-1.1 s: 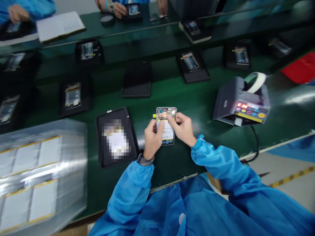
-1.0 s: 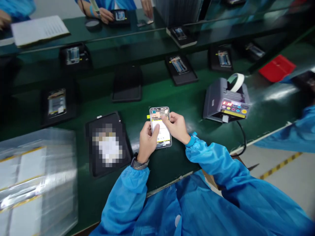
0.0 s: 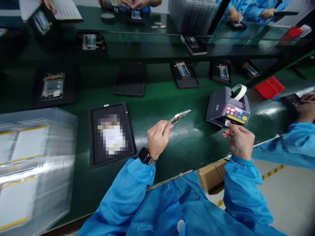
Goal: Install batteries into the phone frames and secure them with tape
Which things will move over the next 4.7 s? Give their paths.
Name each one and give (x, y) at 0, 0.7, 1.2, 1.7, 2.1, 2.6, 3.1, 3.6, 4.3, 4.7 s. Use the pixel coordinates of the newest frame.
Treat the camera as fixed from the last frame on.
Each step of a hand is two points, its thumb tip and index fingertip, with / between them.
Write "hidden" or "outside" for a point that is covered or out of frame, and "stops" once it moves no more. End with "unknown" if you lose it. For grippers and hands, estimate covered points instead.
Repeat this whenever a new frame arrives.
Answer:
phone frame with battery: (177, 118) (178, 120) (167, 122) (165, 122) (165, 121) (164, 121) (164, 121) (166, 122) (165, 122) (164, 125)
small piece of white tape: (227, 123) (227, 123) (185, 132) (175, 131) (174, 131) (172, 131) (172, 131) hidden hidden hidden
left hand: (171, 127)/(171, 126) (171, 126)/(170, 127) (167, 119)/(163, 122) (166, 119)/(163, 122) (165, 119)/(162, 122) (165, 119)/(162, 122) (165, 119)/(162, 121) (165, 119)/(163, 121) (165, 118)/(162, 123) (165, 119)/(161, 125)
right hand: (228, 123)/(229, 127) (228, 126)/(229, 127) (187, 133)/(188, 135) (175, 131)/(178, 134) (174, 132)/(176, 135) (173, 132)/(175, 135) (172, 133)/(178, 131) (169, 133)/(175, 134) (166, 133)/(171, 134) (167, 120)/(170, 120)

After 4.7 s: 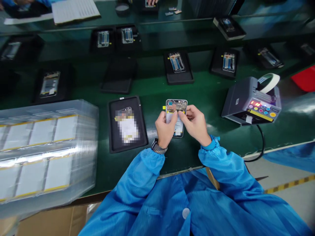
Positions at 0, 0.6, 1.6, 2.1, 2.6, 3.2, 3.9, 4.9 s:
phone frame with battery: (176, 118) (173, 116) (98, 68) (90, 76) stops
phone frame with blue adhesive strips: (177, 62) (177, 62) (168, 63) (166, 67) (173, 73) (168, 106) (168, 107) (176, 114)
white battery with yellow edges: hidden hidden hidden hidden hidden (149, 108) (166, 109) (174, 120)
left hand: (177, 112)/(172, 118) (174, 107)/(172, 112) (106, 69)/(97, 75) unknown
right hand: (178, 112)/(181, 113) (175, 117)/(178, 108) (167, 75)/(175, 66) (165, 64)/(173, 60) (178, 76)/(180, 71) (174, 113)/(173, 107) (174, 116)/(173, 109) (177, 110)/(176, 111)

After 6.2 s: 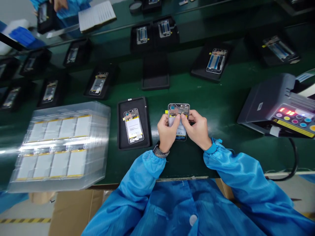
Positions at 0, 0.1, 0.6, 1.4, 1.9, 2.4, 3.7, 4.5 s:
phone frame with blue adhesive strips: (178, 121) (179, 122) (181, 121) (179, 122) (178, 122) (178, 121) (180, 120) (157, 107)
white battery with yellow edges: (178, 125) (179, 126) (181, 126) (179, 124) (178, 123) (179, 124) (181, 123) (157, 108)
small piece of white tape: (275, 131) (275, 131) (275, 131) (275, 131) (273, 131) (272, 135) (187, 132) hidden
left hand: (180, 116)/(176, 119) (180, 116)/(176, 119) (182, 116)/(178, 118) (183, 119)/(176, 116) (181, 119)/(175, 116) (181, 119)/(175, 116) (185, 122)/(177, 115) (160, 109)/(152, 101)
right hand: (182, 116)/(183, 118) (183, 117)/(184, 119) (184, 114)/(189, 121) (284, 133)/(279, 139) (273, 130)/(275, 137) (267, 136)/(272, 140) (185, 134)/(193, 130) (155, 116)/(159, 116)

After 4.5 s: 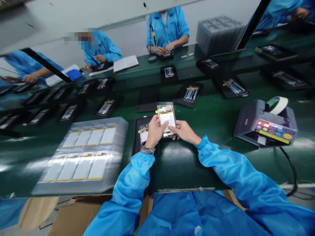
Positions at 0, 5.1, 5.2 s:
phone frame with blue adhesive strips: (167, 121) (130, 101) (130, 101)
phone frame with blue adhesive strips: (191, 94) (189, 123) (190, 122)
left hand: (170, 121)/(164, 116) (93, 164)/(82, 171) (86, 162)/(77, 168)
right hand: (165, 128)/(168, 128) (195, 123)/(194, 124) (195, 123)/(194, 124)

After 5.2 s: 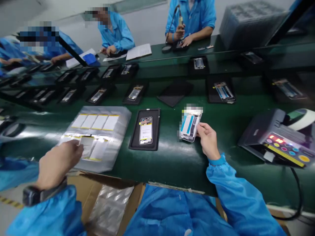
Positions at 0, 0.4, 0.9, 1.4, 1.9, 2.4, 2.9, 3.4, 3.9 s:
phone frame with blue adhesive strips: (190, 124) (186, 126) (184, 127) (184, 133) (185, 134) (185, 134) (185, 134) (187, 133) (184, 133)
white battery with yellow edges: (86, 146) (179, 130) (184, 129) (184, 136) (184, 137) (184, 137) (184, 138) (186, 136) (183, 135)
left hand: (88, 145)/(81, 148) (178, 128)/(175, 126) (180, 126)/(176, 121) (186, 127)/(182, 131) (186, 129)/(184, 132) (186, 128)/(185, 131) (187, 129)/(184, 131) (188, 131)/(186, 130) (186, 129)/(183, 129)
right hand: (197, 125)/(196, 125) (192, 128)/(192, 128) (192, 128)/(191, 129) (190, 128)/(188, 130) (189, 128)/(189, 131) (188, 129)/(189, 132) (188, 130)/(190, 135) (189, 126)/(194, 135) (280, 159)/(278, 166)

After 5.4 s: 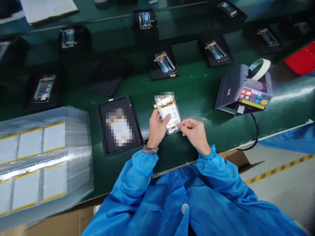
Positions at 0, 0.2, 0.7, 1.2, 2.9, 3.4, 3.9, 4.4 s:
phone frame with blue adhesive strips: (168, 114) (168, 114) (169, 114) (146, 100) (77, 81) stops
phone frame with blue adhesive strips: (165, 63) (165, 63) (165, 63) (165, 63) (163, 62) (169, 89) stops
white battery with yellow edges: (169, 116) (169, 116) (170, 116) (147, 103) (76, 82) stops
left hand: (172, 114)/(165, 109) (172, 114)/(165, 109) (173, 115)/(167, 109) (149, 101)/(144, 94) (43, 79)/(40, 86) unknown
right hand: (177, 124)/(180, 127) (176, 124)/(180, 127) (171, 128)/(176, 124) (147, 119)/(152, 111) (169, 64)/(169, 60) (174, 91)/(176, 88) (175, 94)/(176, 92) (174, 93)/(175, 91)

